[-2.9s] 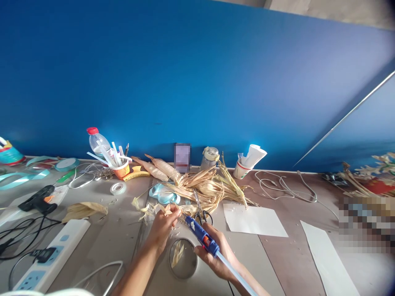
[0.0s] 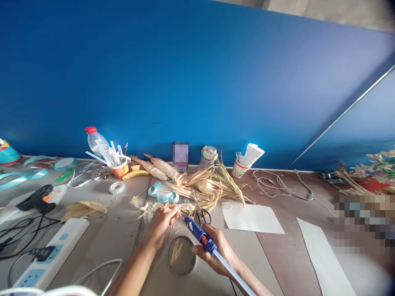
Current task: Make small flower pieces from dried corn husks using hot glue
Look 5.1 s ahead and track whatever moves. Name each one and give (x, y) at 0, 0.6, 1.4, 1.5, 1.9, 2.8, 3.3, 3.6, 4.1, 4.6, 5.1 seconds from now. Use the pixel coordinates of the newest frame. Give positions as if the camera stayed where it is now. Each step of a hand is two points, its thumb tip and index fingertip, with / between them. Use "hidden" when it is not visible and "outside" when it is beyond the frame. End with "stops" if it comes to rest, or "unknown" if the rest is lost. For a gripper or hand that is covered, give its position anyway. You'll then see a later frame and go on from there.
blue hot glue gun: (201, 235) (213, 223) (238, 226) (238, 226) (242, 227) stops
small corn husk flower: (172, 210) (169, 210) (171, 211) (171, 211) (173, 214) (180, 218) (179, 208) (191, 211) (177, 201) (168, 194) (169, 194)
left hand: (179, 206)/(178, 213) (177, 208)/(177, 214) (180, 207)/(179, 214) (180, 207)/(179, 215) (184, 211)/(183, 221) (188, 219)/(185, 226) (182, 213)/(185, 205) (186, 211)/(191, 211) (177, 206)/(181, 201) (168, 198)/(171, 199) (169, 199)/(171, 199)
right hand: (193, 248)/(207, 245) (210, 233)/(213, 226) (242, 233)/(243, 225) (243, 235)/(243, 226) (215, 225)/(211, 225) (189, 214)/(189, 220) (201, 202)/(201, 211) (197, 209)/(196, 215) (200, 193)/(198, 198) (186, 172)/(183, 175) (189, 167)/(187, 169)

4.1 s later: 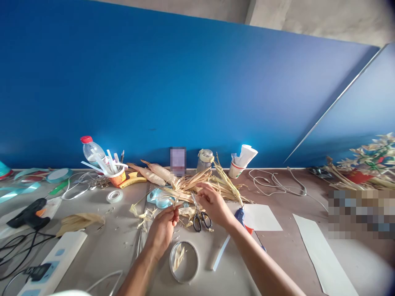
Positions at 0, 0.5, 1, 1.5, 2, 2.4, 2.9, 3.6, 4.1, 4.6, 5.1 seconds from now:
small corn husk flower: (177, 206) (167, 200) (168, 200) (179, 205) (179, 207) (178, 208) (178, 206) (176, 206) (176, 207) stops
left hand: (177, 212)/(181, 206) (168, 204)/(171, 204) (169, 205)/(171, 204) (177, 210)/(181, 210) (176, 209)/(178, 209) (176, 209)/(179, 209) (177, 210)/(179, 215) (179, 210)/(179, 207) (178, 211)/(179, 210) (178, 211)/(178, 212) (179, 213)/(178, 214)
right hand: (199, 197)/(197, 202) (184, 177)/(182, 180) (187, 171)/(185, 173) (192, 194)/(193, 200) (186, 198)/(187, 205) (183, 201)/(182, 206) stops

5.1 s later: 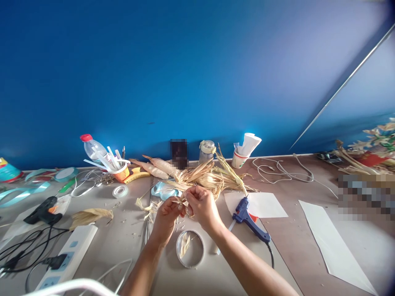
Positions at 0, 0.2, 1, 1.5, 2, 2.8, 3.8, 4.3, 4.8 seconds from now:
small corn husk flower: (181, 201) (181, 202) (175, 200) (176, 201) (180, 203) (186, 207) (186, 207) (189, 204) (191, 203)
left hand: (182, 204)/(182, 206) (183, 206)/(181, 209) (178, 202)/(179, 208) (178, 203)/(179, 209) (182, 205)/(182, 207) (186, 209)/(186, 208) (187, 209)/(186, 208) (188, 206)/(190, 207) (185, 206)/(189, 205)
right hand: (185, 193)/(186, 197) (185, 195)/(184, 200) (195, 171)/(189, 167) (190, 164)/(185, 157) (186, 210)/(181, 204) (186, 209)/(187, 209) (186, 210)/(187, 207) (190, 205)/(192, 207) (189, 205)/(189, 210)

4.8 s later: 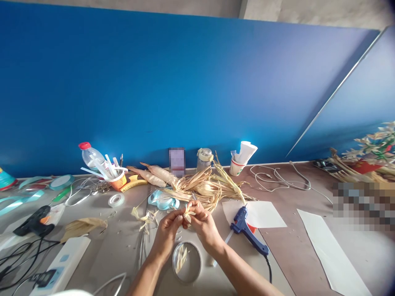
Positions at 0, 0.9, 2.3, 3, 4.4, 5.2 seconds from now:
small corn husk flower: (188, 213) (184, 214) (185, 218) (183, 215) (173, 206) (184, 207)
left hand: (182, 216)/(186, 215) (184, 217)/(186, 226) (186, 219)/(186, 229) (182, 217)/(183, 228) (173, 210)/(176, 220) (184, 216)/(188, 219)
right hand: (185, 215)/(186, 220) (204, 199)/(193, 204) (188, 213)/(191, 222) (198, 196)/(194, 202) (180, 208)/(176, 211) (184, 209)/(186, 214)

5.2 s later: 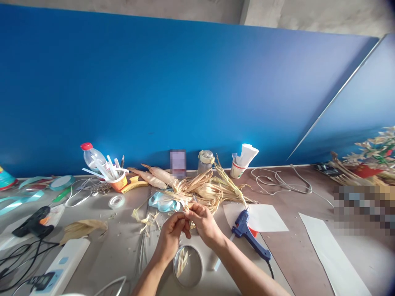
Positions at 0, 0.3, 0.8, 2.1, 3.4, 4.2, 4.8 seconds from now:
right hand: (186, 211)/(187, 217) (190, 208)/(190, 211) (188, 208)/(189, 213) (186, 210)/(189, 227) (182, 211)/(186, 219) (186, 209)/(185, 219) (183, 214)/(189, 216)

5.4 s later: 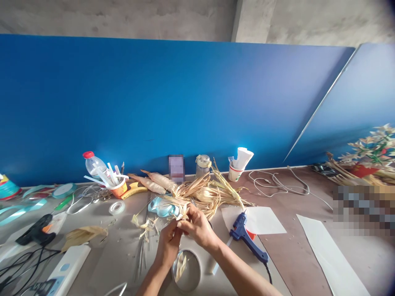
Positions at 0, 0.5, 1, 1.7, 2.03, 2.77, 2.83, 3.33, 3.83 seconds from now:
small corn husk flower: (182, 215) (178, 208) (173, 211) (175, 212) (176, 213) (174, 176) (175, 170) (147, 182) (140, 201)
left hand: (184, 224)/(188, 222) (177, 220)/(181, 223) (172, 216)/(173, 216) (175, 218)/(178, 218) (179, 221)/(183, 222) (173, 219)/(177, 220) (173, 219)/(178, 221) (174, 227)/(178, 219) (165, 224)/(166, 216)
right hand: (177, 224)/(184, 220) (186, 214)/(184, 205) (186, 209)/(191, 221) (179, 220)/(177, 215) (180, 217)/(178, 221) (175, 186)/(175, 190) (174, 180)/(174, 184) (150, 190)/(150, 193) (137, 192)/(139, 193)

